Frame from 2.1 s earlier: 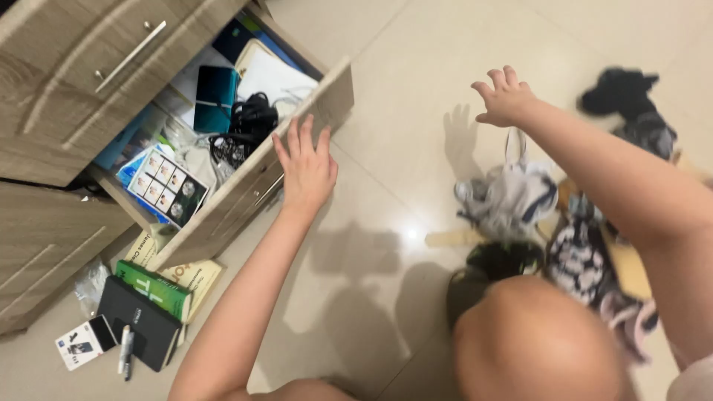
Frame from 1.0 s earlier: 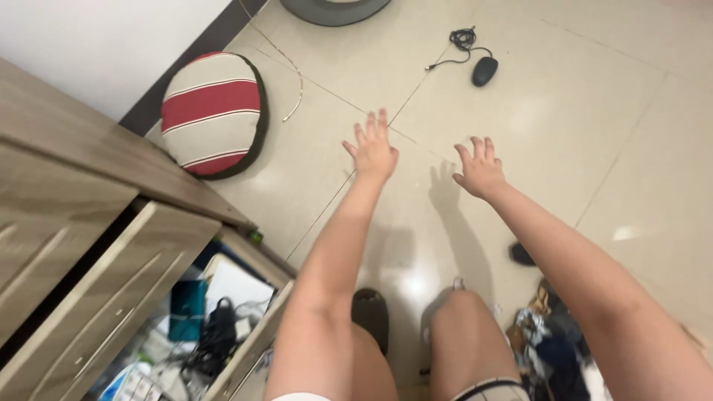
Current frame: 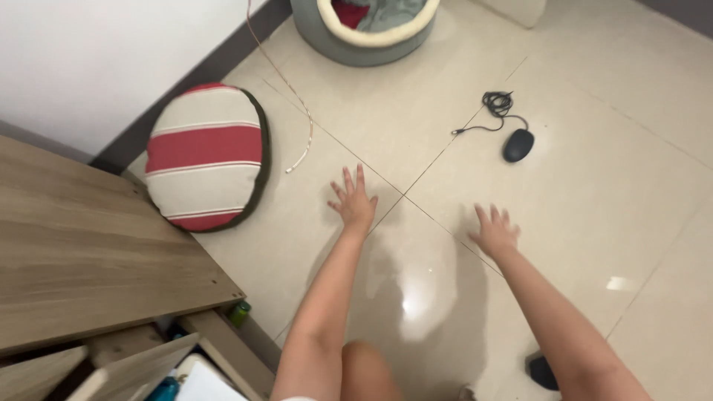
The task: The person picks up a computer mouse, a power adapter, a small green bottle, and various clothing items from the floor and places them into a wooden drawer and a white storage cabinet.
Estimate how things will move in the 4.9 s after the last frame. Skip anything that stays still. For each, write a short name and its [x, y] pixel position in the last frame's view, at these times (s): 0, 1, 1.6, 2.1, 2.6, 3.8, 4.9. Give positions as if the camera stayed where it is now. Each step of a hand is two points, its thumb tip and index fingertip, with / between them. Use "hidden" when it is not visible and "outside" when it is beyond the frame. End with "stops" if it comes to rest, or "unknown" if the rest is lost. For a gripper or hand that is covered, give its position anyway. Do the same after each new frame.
purple power adapter with cable: hidden hidden outside outside hidden [160, 185] outside
left hand: [376, 200]/[359, 165] [291, 185]/[250, 145] [286, 139]/[235, 110] [248, 138]/[201, 111] [237, 149]/[194, 122] [163, 174]/[193, 148] outside/[185, 387]
right hand: [468, 239]/[478, 207] [421, 154]/[414, 111] [350, 50]/[323, 17] outside unknown

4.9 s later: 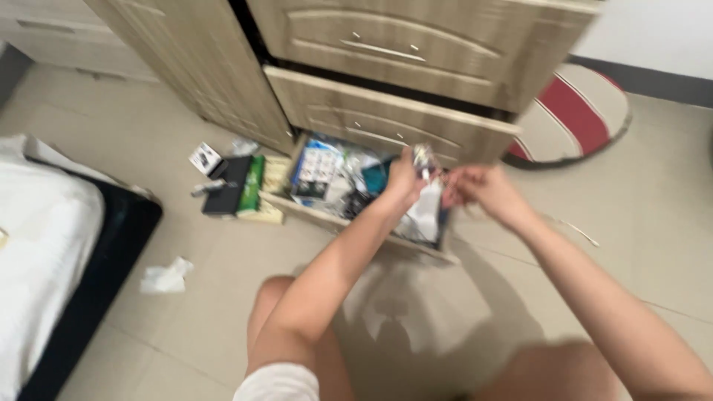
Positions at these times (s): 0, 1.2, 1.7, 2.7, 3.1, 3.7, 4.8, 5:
purple power adapter with cable: [423, 163] [355, 164] [345, 152] [366, 158] [349, 138] [356, 120] [343, 143] [329, 141]
left hand: [410, 145]/[423, 149] [369, 151]/[381, 137] [351, 141]/[363, 135] [388, 150]/[392, 133] [366, 122]/[367, 113] [354, 116]/[365, 106] [363, 127]/[365, 115] [344, 121]/[352, 114]
right hand: [455, 178]/[445, 180] [389, 164]/[383, 157] [376, 183]/[373, 190] [403, 143]/[399, 142] [388, 142]/[379, 131] [383, 173]/[388, 190] [380, 142]/[378, 130] [373, 145]/[367, 138]

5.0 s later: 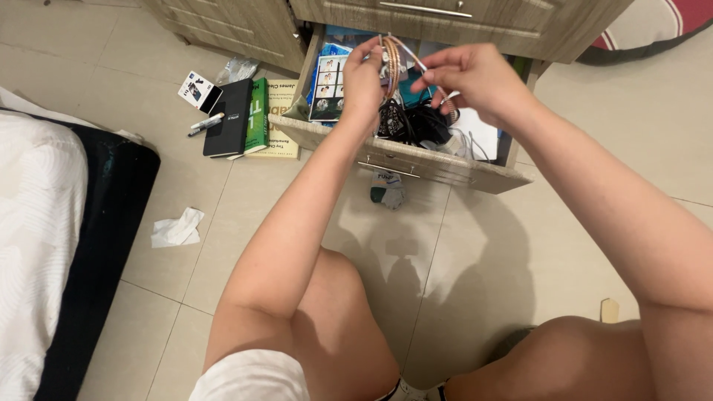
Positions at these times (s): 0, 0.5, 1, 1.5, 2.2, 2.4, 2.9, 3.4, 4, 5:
purple power adapter with cable: [388, 69] [399, 47] [438, 111] [420, 75] [429, 71] [454, 79] [489, 131] [488, 167] [487, 165] [516, 132]
left hand: [378, 49]/[384, 41] [371, 51]/[387, 38] [434, 84]/[440, 71] [414, 56]/[417, 45] [409, 72]/[416, 70] [418, 78]/[424, 70] [441, 159]/[440, 106] [450, 141]/[441, 105] [444, 145]/[438, 111] [414, 115]/[407, 93]
right hand: [428, 73]/[417, 66] [421, 113]/[420, 132] [463, 79]/[459, 71] [442, 64]/[432, 46] [421, 94]/[430, 49] [454, 99]/[455, 61] [493, 145]/[483, 118] [491, 174]/[477, 150] [496, 172]/[488, 149] [465, 130]/[452, 101]

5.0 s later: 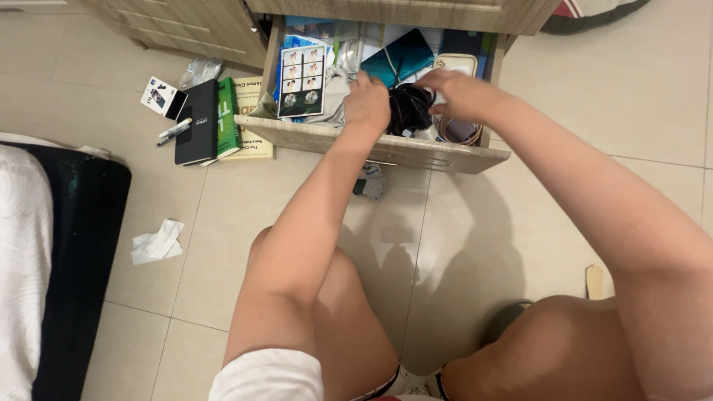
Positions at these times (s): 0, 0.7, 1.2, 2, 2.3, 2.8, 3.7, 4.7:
left hand: [383, 105]/[373, 83] [477, 102]/[479, 64] [657, 72]/[709, 12] [709, 174]/outside [695, 172]/outside [686, 175]/outside outside outside
right hand: [434, 115]/[418, 87] [549, 60]/[537, 55] outside outside outside outside outside [508, 57]/[504, 39]

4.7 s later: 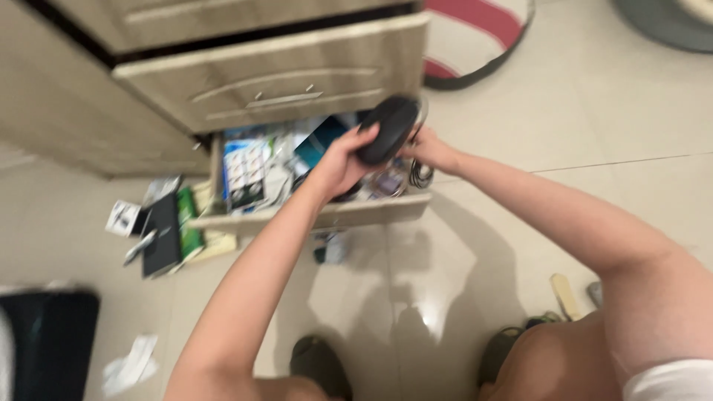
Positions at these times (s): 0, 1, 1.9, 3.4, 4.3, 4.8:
black wired computer mouse: [388, 128] [295, 117] [382, 141] [391, 124] [408, 151] [392, 152]
shiny teal case: [321, 143] [321, 143] [321, 143] [321, 143] [332, 160] [343, 161]
left hand: [374, 127]/[391, 124] [322, 127]/[293, 106] [358, 166]/[376, 136] [404, 122]/[387, 108] [325, 167]/[314, 163] [334, 188]/[333, 171]
right hand: [395, 156]/[389, 145] [361, 171]/[331, 149] [358, 117]/[353, 107] [397, 130]/[388, 136] [398, 145]/[421, 124] [398, 156]/[402, 138]

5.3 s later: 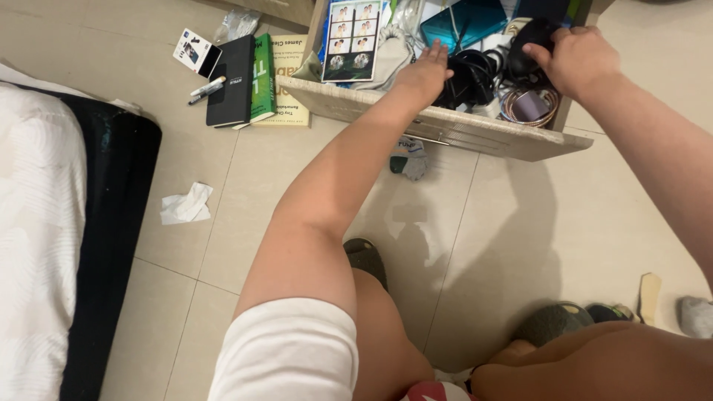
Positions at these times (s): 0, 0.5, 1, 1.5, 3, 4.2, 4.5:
black wired computer mouse: [533, 48] [527, 53] [520, 61] [520, 61] hidden hidden hidden
wooden bottom drawer: [429, 125] [429, 125] [400, 137] [404, 136] [452, 16] stops
left hand: [452, 70]/[445, 45] [460, 82]/[450, 45] [398, 136]/[416, 82] [395, 137]/[424, 86] outside unknown
right hand: [532, 53]/[561, 44] [497, 75]/[498, 53] [442, 141]/[438, 98] [448, 144]/[426, 118] outside outside outside

